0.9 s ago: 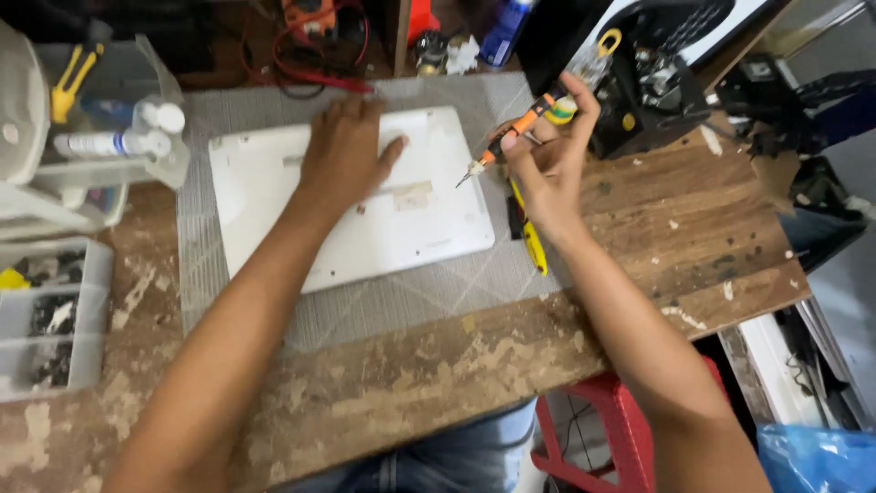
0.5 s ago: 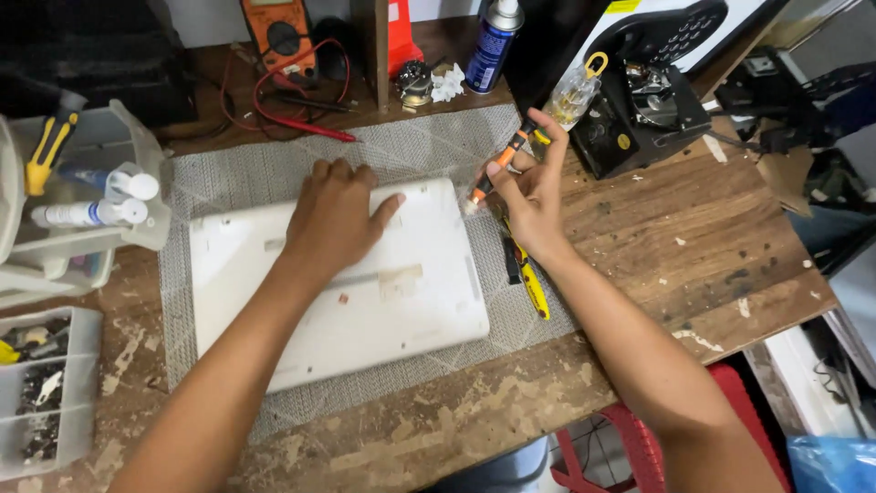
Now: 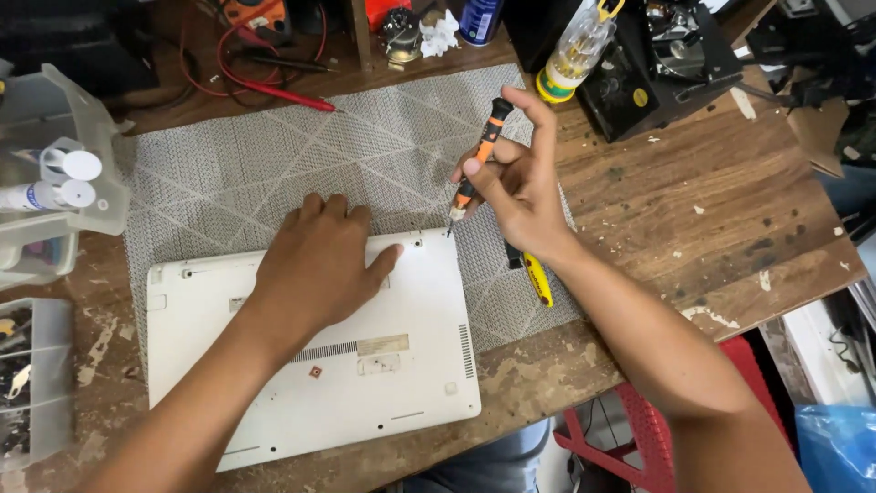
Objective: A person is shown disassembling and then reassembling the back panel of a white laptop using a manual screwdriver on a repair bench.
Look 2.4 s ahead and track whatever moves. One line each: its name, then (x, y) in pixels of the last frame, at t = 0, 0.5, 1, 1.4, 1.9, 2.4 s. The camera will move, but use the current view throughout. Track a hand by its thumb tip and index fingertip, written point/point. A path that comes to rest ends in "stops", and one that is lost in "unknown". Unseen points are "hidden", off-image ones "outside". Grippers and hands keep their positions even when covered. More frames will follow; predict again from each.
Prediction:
orange and black screwdriver: (479, 159) (472, 172) (470, 177) (464, 182) stops
left hand: (391, 251)/(358, 232) (436, 262)/(434, 230) (436, 262)/(436, 232) (437, 263)/(436, 232) (436, 263)/(438, 235) (428, 252)/(435, 242)
right hand: (472, 164)/(512, 89) (459, 184)/(494, 119) (452, 189)/(482, 131) (449, 195)/(474, 138) (446, 204)/(479, 142) (453, 215)/(480, 153)

